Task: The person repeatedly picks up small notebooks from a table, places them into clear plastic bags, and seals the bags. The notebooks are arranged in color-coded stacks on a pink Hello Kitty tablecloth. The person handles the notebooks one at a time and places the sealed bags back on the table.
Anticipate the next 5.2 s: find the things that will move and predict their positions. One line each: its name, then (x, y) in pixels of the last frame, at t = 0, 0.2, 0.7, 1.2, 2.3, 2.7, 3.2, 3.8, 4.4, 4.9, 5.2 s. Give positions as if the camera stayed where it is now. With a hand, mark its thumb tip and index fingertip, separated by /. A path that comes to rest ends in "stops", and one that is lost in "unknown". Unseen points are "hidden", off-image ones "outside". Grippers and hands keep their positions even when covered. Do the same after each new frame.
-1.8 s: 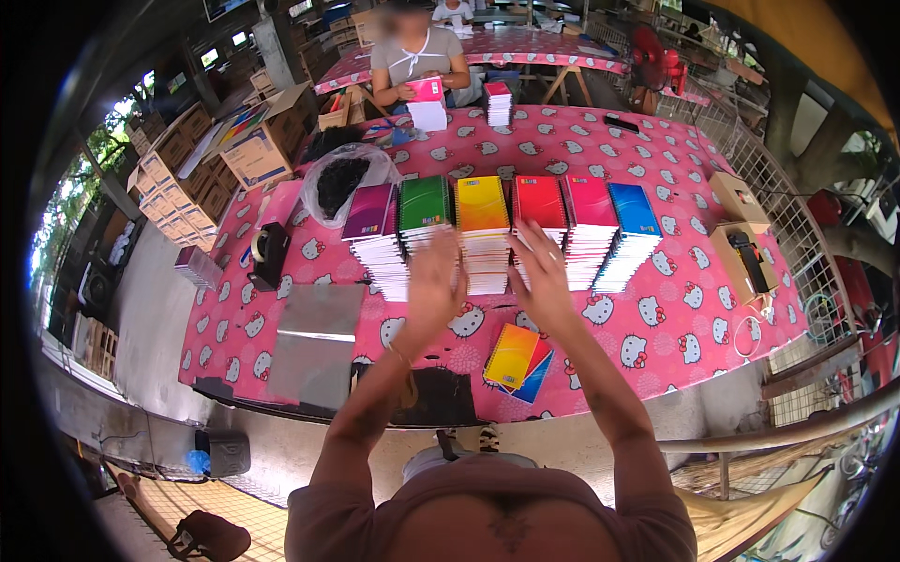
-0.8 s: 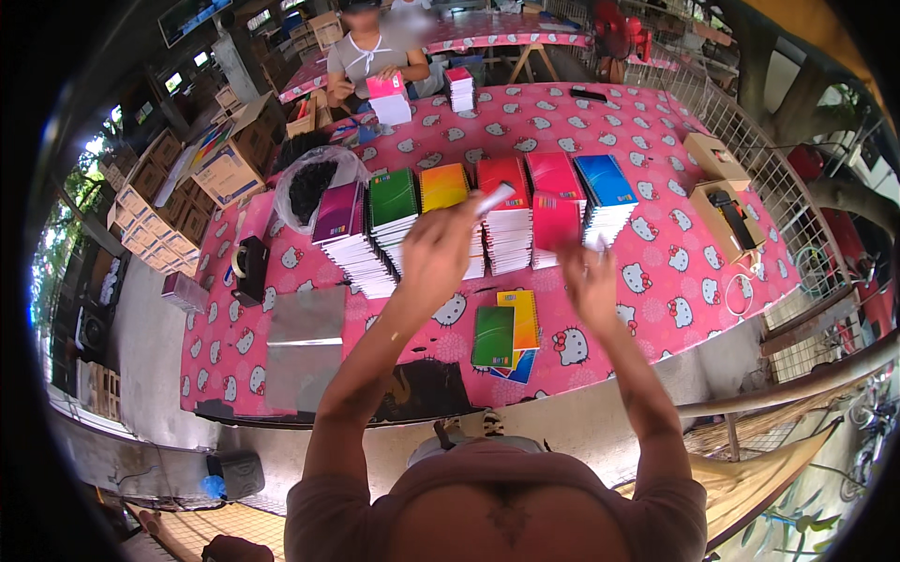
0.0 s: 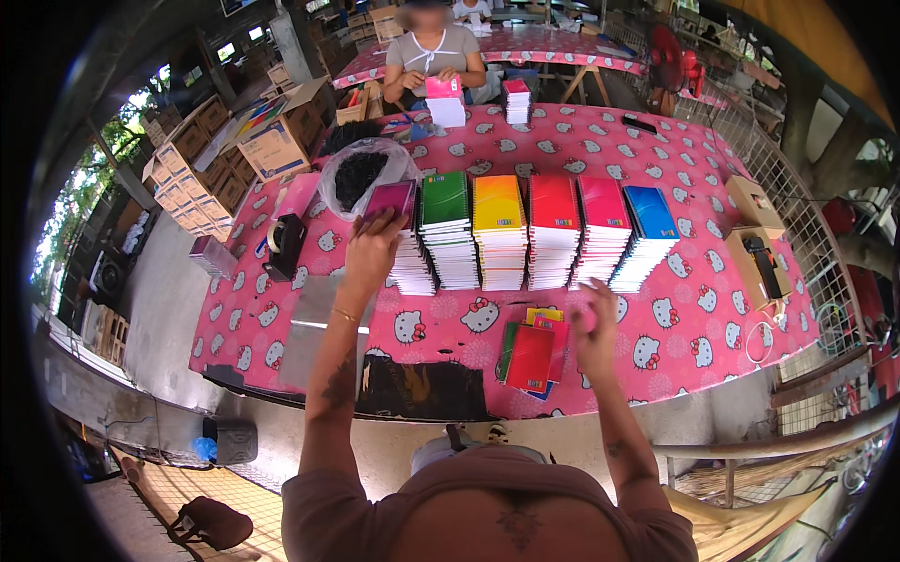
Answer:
bundle of small spiral notebooks with blue cover: (533, 358) (533, 358) (533, 358) (533, 358) (426, 378) (264, 370) (222, 319) (228, 330) (227, 329) (238, 335) (243, 337)
yellow spiral notebook: (543, 316) (543, 316) (543, 316) (543, 316) (461, 330) (314, 335) hidden hidden hidden hidden hidden
purple spiral notebook: (390, 205) (447, 295) (605, 335) (538, 369) hidden hidden hidden hidden hidden hidden hidden
purple spiral notebook: hidden (400, 204) (402, 213) (550, 346) (464, 374) (352, 372) (266, 301) hidden hidden hidden hidden
left hand: (397, 239)/(400, 214) (442, 288)/(440, 258) (405, 245)/(407, 219) (522, 349)/(536, 334) (440, 388)/(435, 348) (330, 390)/(326, 374) (287, 356)/(277, 327) (261, 361)/(256, 338) stops
right hand: (574, 312)/(585, 284) (488, 329)/(495, 299) (619, 328)/(620, 318) (559, 355)/(574, 346) (491, 364)/(491, 364) (365, 359)/(363, 363) (320, 338)/(334, 317) (260, 354)/(270, 321) (252, 352)/(272, 312) (258, 410)/(259, 404) (259, 411)/(258, 404)

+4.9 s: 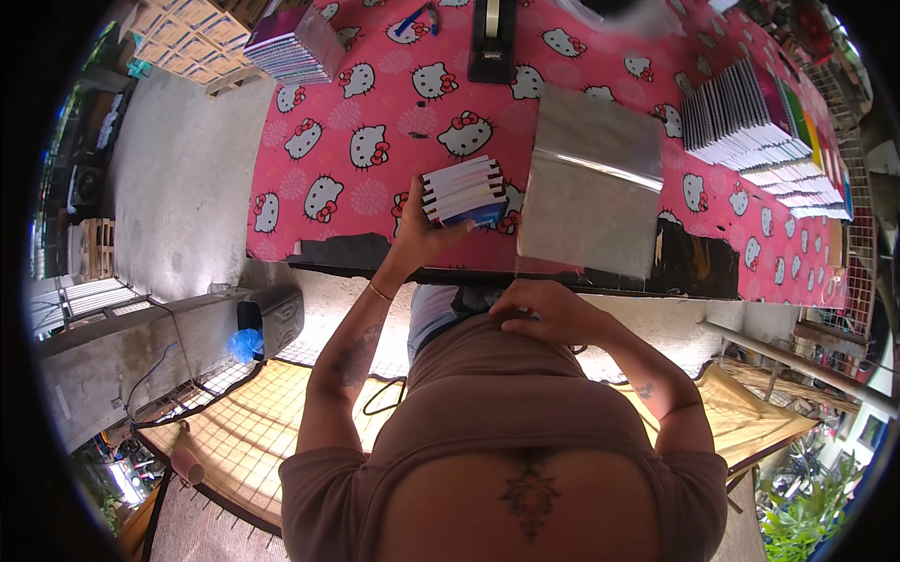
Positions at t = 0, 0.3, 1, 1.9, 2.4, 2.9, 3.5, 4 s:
bundle of small spiral notebooks with blue cover: (465, 194) (466, 195) (462, 186) (452, 176) (452, 176) (452, 176) (467, 181) (469, 190)
left hand: (470, 223)/(449, 180) (470, 223)/(446, 179) (463, 184)/(450, 161) (500, 321)/(499, 319) (503, 304)/(499, 303) (421, 197)/(404, 187) (455, 191)/(442, 167) (465, 222)/(429, 157)
right hand: (507, 331)/(498, 317) (512, 332)/(502, 320) (510, 334)/(508, 314) (527, 337)/(518, 328) (525, 342)/(512, 338) (520, 295)/(516, 284) (476, 192)/(484, 141) (472, 218)/(479, 171)

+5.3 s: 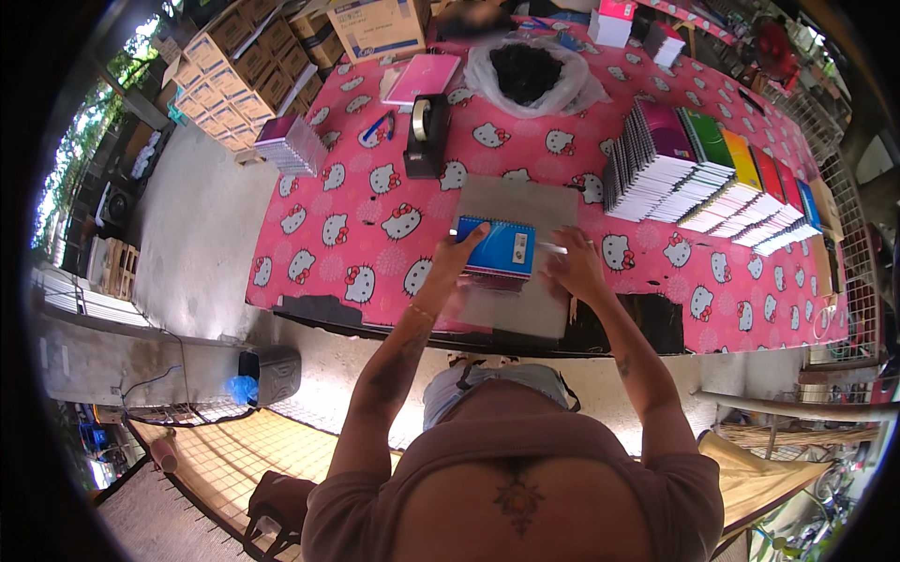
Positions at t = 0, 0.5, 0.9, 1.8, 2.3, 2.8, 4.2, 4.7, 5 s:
bundle of small spiral notebooks with blue cover: (496, 250) (514, 242) stops
left hand: (483, 229)/(475, 238) (493, 219)/(473, 236) (473, 229)/(471, 245) (460, 268)/(460, 263) (460, 246)/(463, 242) (473, 189)/(477, 192) (504, 251)/(513, 234) (447, 255)/(443, 229) (404, 167)/(400, 158)
right hand: (544, 272)/(553, 237) (545, 250)/(543, 240) (549, 259)/(549, 250) (550, 291)/(553, 279) (511, 276)/(513, 253) (481, 284)/(489, 251) (509, 269)/(523, 232) (524, 275)/(525, 242) (525, 272)/(526, 243)

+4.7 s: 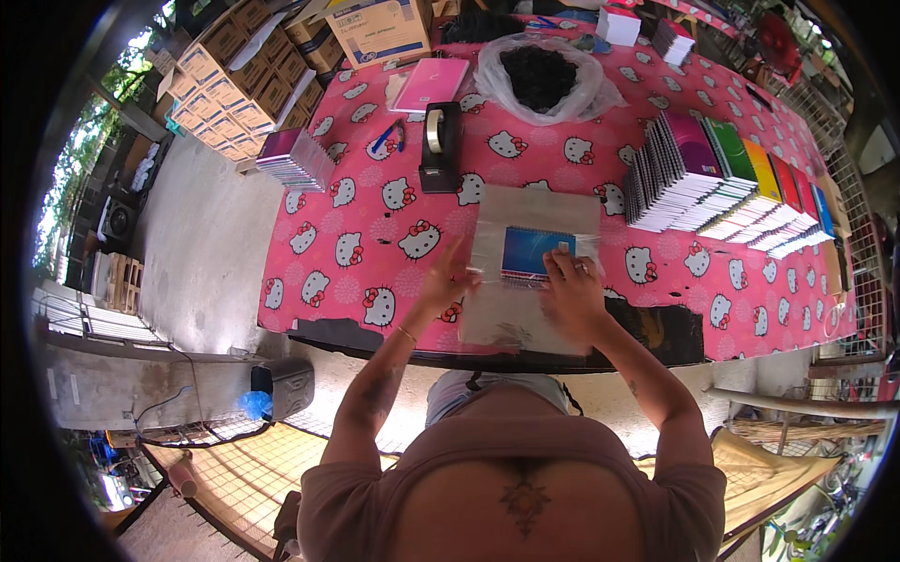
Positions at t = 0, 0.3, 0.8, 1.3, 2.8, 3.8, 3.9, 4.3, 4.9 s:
bundle of small spiral notebooks with blue cover: (539, 256) (538, 254) (536, 256) (531, 255) (556, 261) (546, 261) stops
left hand: (469, 272)/(463, 245) (419, 180)/(413, 170) (416, 187)/(415, 188) (529, 255)/(511, 260) (416, 187)/(417, 184) (553, 242)/(563, 220) (558, 238)/(561, 205) (539, 215)/(541, 197) (531, 259)/(539, 225)
right hand: (548, 291)/(550, 258) (549, 288)/(550, 259) (547, 290)/(548, 264) (544, 289)/(545, 261) (542, 272)/(544, 245) (552, 296)/(547, 257) (556, 289)/(553, 248) (551, 244)/(544, 223) (560, 267)/(547, 229)

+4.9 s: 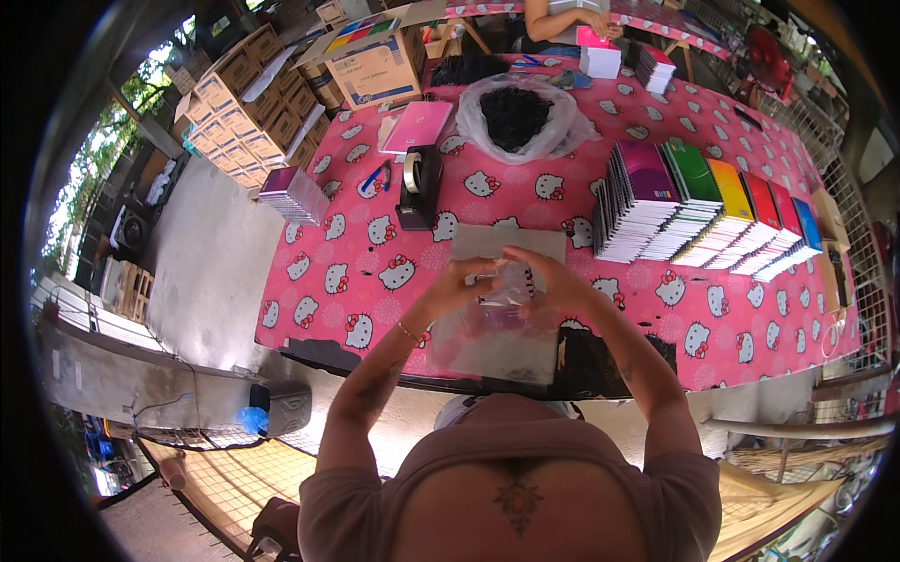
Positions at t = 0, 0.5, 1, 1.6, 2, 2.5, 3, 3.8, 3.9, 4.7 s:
clear plastic wrapping sheet: (503, 291) (504, 292) (500, 286) (506, 289) (502, 285) (507, 281) (500, 294) (487, 300) (486, 302) (491, 293)
left hand: (492, 291)/(500, 259) (499, 290)/(498, 275) (423, 210)/(407, 202) (414, 219)/(412, 218) (503, 270)/(496, 267) (517, 299)/(512, 254) (474, 316)/(462, 276) (401, 218)/(402, 216) (398, 218)/(398, 216) (465, 286)/(469, 279)
right hand: (515, 298)/(504, 263) (517, 295)/(512, 276) (514, 279)/(523, 259) (522, 279)/(530, 264) (516, 278)/(526, 262) (526, 314)/(515, 315) (513, 312)/(518, 279) (467, 318)/(473, 296) (467, 318)/(473, 296) (548, 268)/(557, 240)

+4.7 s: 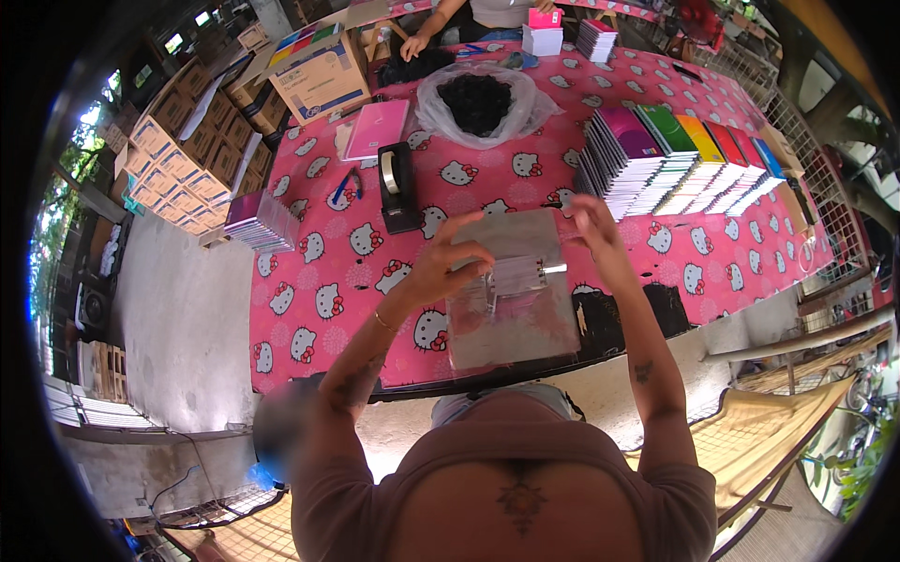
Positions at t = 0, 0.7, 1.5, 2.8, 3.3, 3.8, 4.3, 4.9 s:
bundle of small spiral notebooks with blue cover: (515, 278) (509, 278) (513, 304) (513, 293) (509, 284) stops
clear plastic wrapping sheet: (513, 274) (508, 271) (510, 295) (511, 287) (507, 276) stops
left hand: (485, 272)/(489, 265) (493, 255)/(478, 223) (505, 286)/(502, 275) (500, 295)/(505, 280) (493, 271)/(485, 249) (392, 206)/(389, 204) (499, 262)/(491, 249) (494, 301)/(479, 270)
right hand: (564, 237)/(564, 210) (530, 269)/(521, 245) (521, 292)/(516, 263) (522, 294)/(519, 278) (516, 272)/(516, 255) (514, 268)/(506, 254) (515, 270)/(520, 240) (515, 298)/(524, 255)

